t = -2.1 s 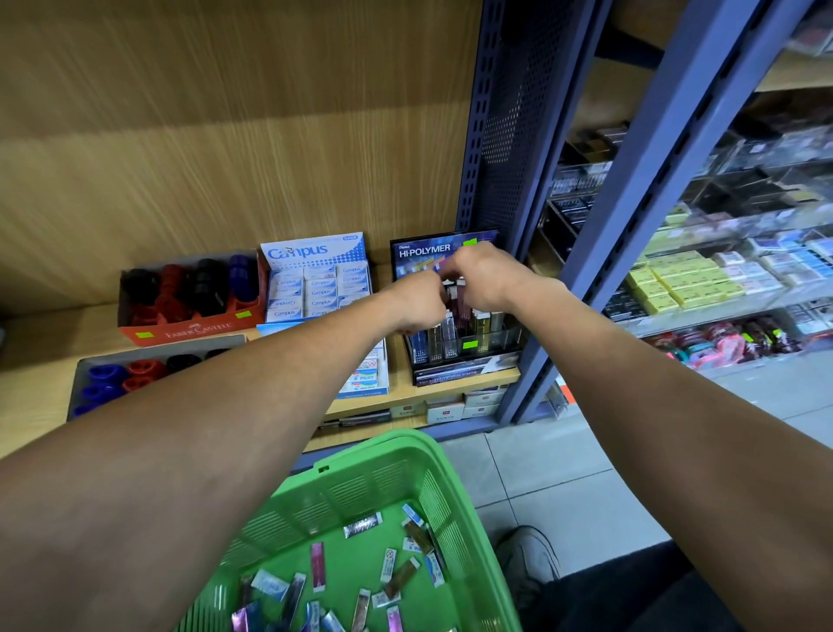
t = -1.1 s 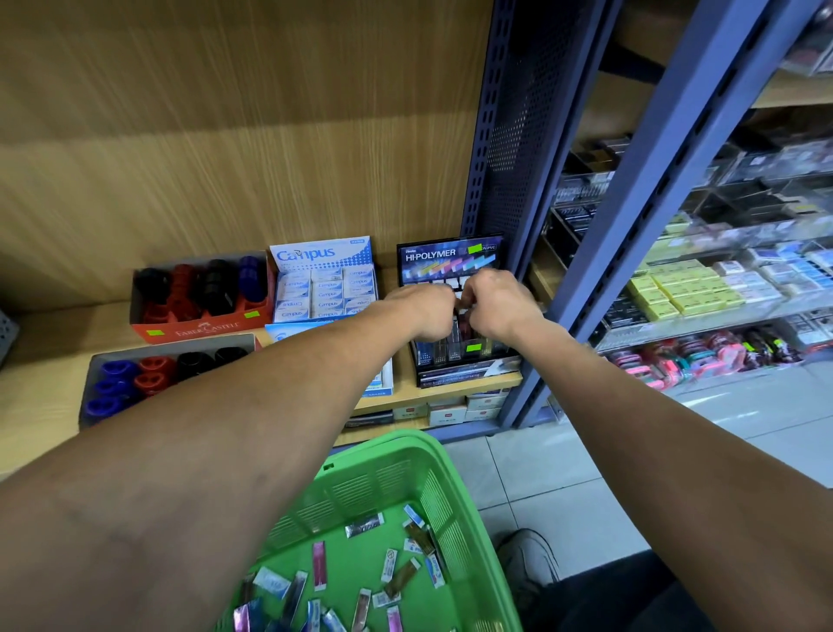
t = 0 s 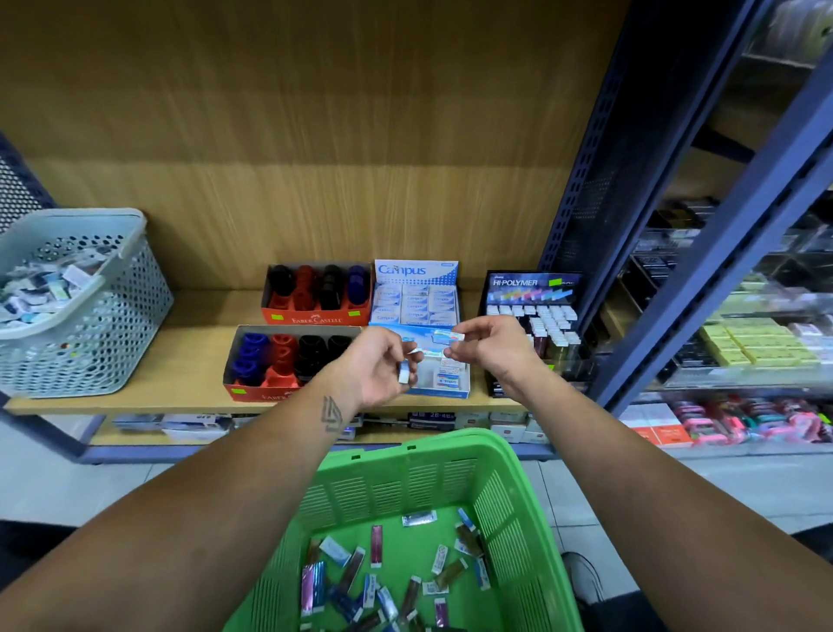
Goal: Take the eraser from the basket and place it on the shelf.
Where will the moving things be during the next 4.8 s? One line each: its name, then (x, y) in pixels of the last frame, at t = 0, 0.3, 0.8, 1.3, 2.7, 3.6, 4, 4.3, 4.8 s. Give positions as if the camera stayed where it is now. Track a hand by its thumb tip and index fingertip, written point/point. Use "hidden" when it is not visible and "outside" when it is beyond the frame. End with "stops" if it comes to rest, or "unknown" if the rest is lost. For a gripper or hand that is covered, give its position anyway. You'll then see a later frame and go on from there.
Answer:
small blue-and-white Pilot eraser: (446, 337) (432, 348) (426, 352) (419, 357) (414, 358) hidden hidden hidden hidden
small white eraser in blue sleeve: (406, 373) (390, 337) hidden hidden hidden hidden hidden hidden hidden
left hand: (398, 365)/(415, 352) (386, 338)/(383, 329) (397, 353)/(398, 342) (393, 366)/(396, 353) (406, 371)/(404, 360) (394, 376)/(401, 376) (397, 380)/(402, 380) (395, 392)/(398, 388) (368, 539)/(375, 531)
right hand: (453, 351)/(455, 338) (441, 349)/(441, 343) (446, 356)/(438, 349) (437, 363)/(428, 356) (429, 359)/(415, 350) (439, 366)/(432, 358) (445, 367)/(438, 364) (421, 383)/(412, 380) (418, 529)/(408, 525)

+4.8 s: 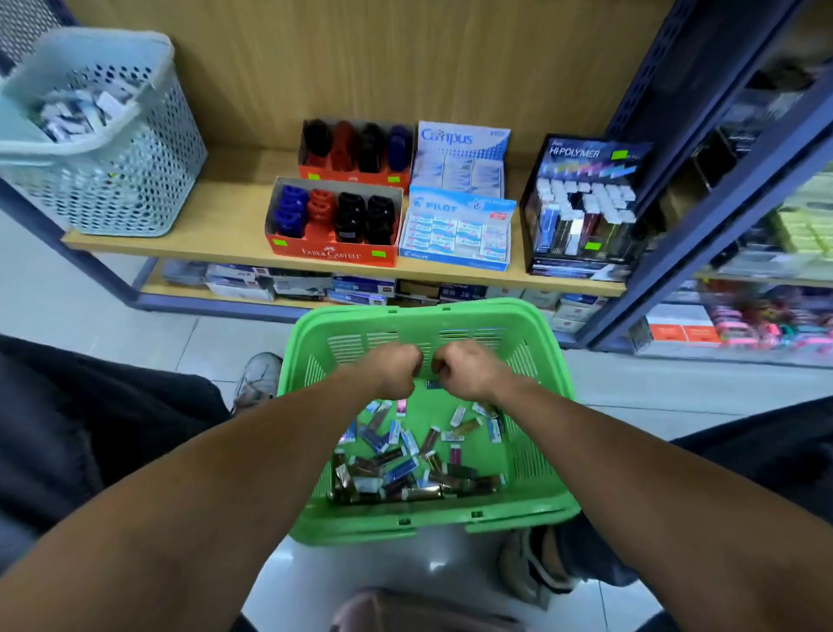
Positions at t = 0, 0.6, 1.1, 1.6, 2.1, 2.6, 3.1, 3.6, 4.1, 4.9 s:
left hand: (400, 383)/(406, 379) (400, 442)/(404, 419) (384, 431)/(390, 418) (360, 405)/(369, 397) (418, 393)/(401, 400) (419, 410)/(411, 402) (407, 415)/(431, 397) (429, 414)/(431, 404) (447, 428)/(453, 419) (449, 418)/(437, 414)
right hand: (446, 381)/(436, 378) (411, 446)/(410, 430) (415, 431)/(409, 414) (411, 413)/(406, 405) (469, 405)/(477, 393) (449, 412)/(454, 396) (475, 419)/(473, 416) (481, 420)/(489, 401) (484, 394)/(491, 374) (471, 432)/(474, 427)

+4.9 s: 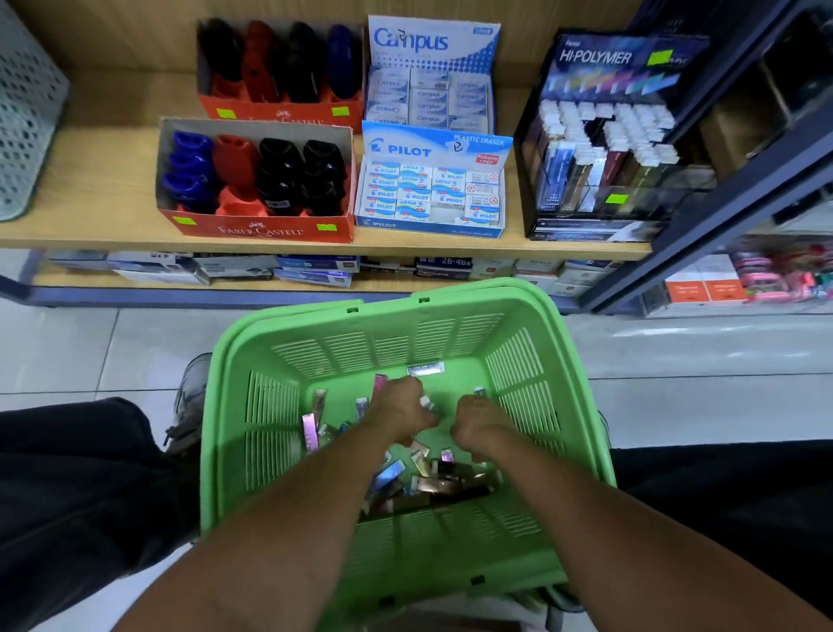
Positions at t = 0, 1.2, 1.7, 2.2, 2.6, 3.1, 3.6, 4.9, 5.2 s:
handful of blue-and-white erasers: (427, 403) (398, 328) (384, 226) (400, 174) hidden hidden hidden (403, 211) (401, 208)
blue-and-white sleeved eraser: hidden (442, 323) (443, 241) (449, 195) hidden hidden hidden hidden hidden
left hand: (437, 416)/(422, 411) (420, 354)/(415, 336) (411, 244)/(406, 232) (404, 199)/(398, 180) (401, 200)/(394, 191) (401, 203)/(393, 196) (407, 206)/(400, 191) (414, 196)/(422, 189) (412, 187)/(421, 190)
right hand: (463, 430)/(466, 420) (426, 358)/(419, 324) (435, 259)/(444, 240) (470, 196)/(460, 187) (475, 202)/(457, 200) (463, 202)/(459, 199) (462, 201)/(457, 189) (432, 214)/(411, 180) (428, 212)/(427, 178)

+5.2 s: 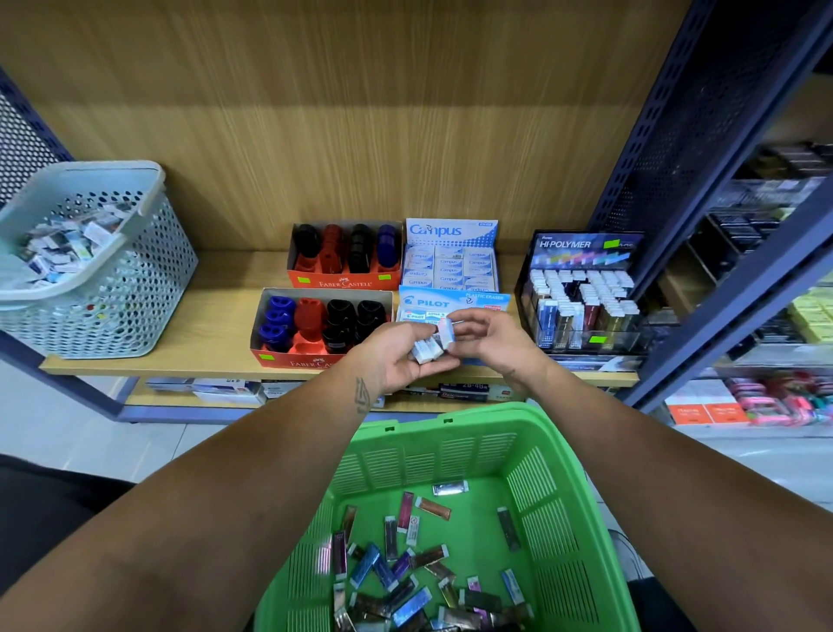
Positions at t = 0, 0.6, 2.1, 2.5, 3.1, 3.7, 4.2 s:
handful of blue-and-white erasers: (428, 348) hidden (384, 298) (414, 315) hidden hidden hidden
left hand: (437, 334)/(444, 335) (413, 360)/(422, 351) (404, 305)/(402, 302) (396, 283)/(437, 294) (408, 263)/(414, 263) (421, 273)/(423, 275) (418, 264)/(427, 265)
right hand: (449, 351)/(448, 326) (459, 363)/(456, 346) (436, 320)/(425, 312) (428, 307)/(427, 292) (454, 268)/(459, 255) (459, 258)/(453, 251) (466, 245)/(454, 239)

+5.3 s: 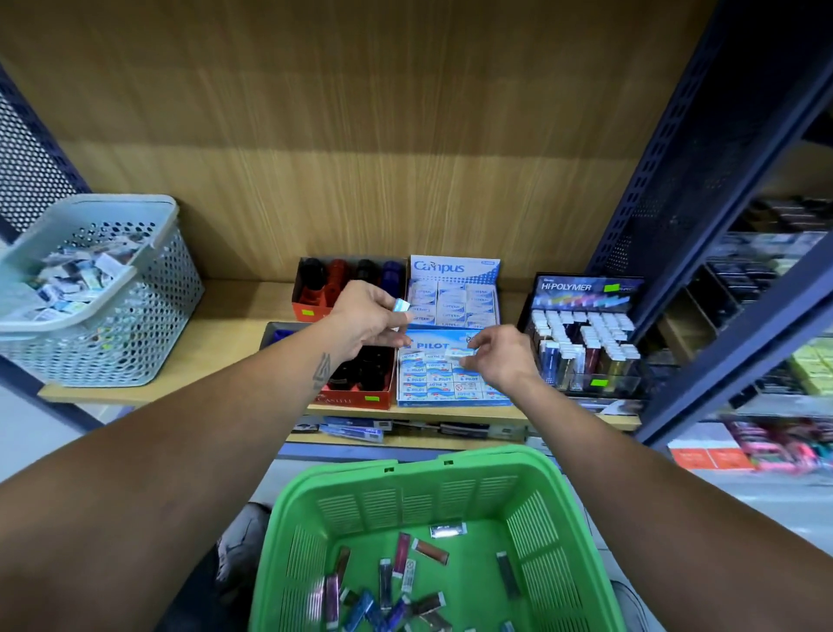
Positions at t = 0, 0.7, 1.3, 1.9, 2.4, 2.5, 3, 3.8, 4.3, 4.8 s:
left hand: (407, 323)/(400, 318) (397, 340)/(398, 335) (393, 347)/(396, 343) (411, 381)/(420, 383) (416, 589)/(412, 572) (413, 616)/(406, 585) outside/(405, 625) outside/(415, 574) outside/(412, 625) (407, 629)/(412, 611)
right hand: (455, 364)/(467, 355) (416, 370)/(427, 357) (425, 388)/(432, 374) (441, 392)/(430, 385) (467, 571)/(455, 550) (473, 603)/(466, 575) outside (437, 601)/(418, 557) outside/(431, 626) (434, 574)/(440, 559)

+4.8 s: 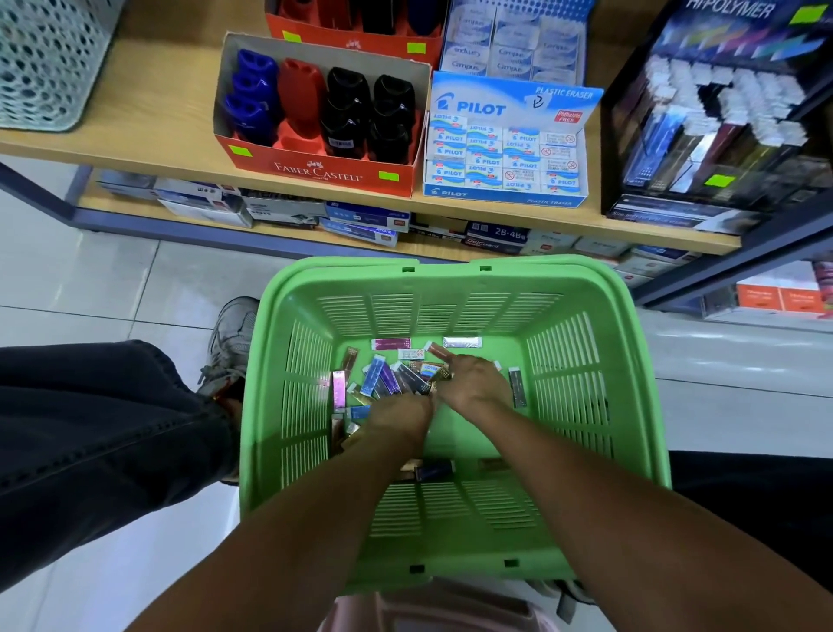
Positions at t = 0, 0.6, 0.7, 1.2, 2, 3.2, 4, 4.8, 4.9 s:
small bunch of blue-and-white erasers: hidden hidden hidden hidden hidden (450, 316) (486, 270) (440, 183) (434, 197)
small blue-and-white Pilot eraser: hidden hidden hidden hidden hidden (509, 290) (551, 191) (497, 159) (473, 169)
left hand: (415, 421)/(419, 407) (383, 376)/(385, 372) (400, 394)/(402, 389) (383, 414)/(386, 400) (374, 436)/(377, 428) (459, 276)/(467, 290) (531, 233)/(525, 247) (460, 161)/(455, 173) (450, 171)/(449, 181)
right hand: (446, 379)/(452, 367) (427, 389)/(429, 366) (424, 390)/(428, 367) (445, 378)/(435, 355) (431, 374)/(416, 345) (483, 300)/(473, 281) (518, 180)/(530, 183) (488, 172)/(503, 153) (477, 174)/(490, 158)

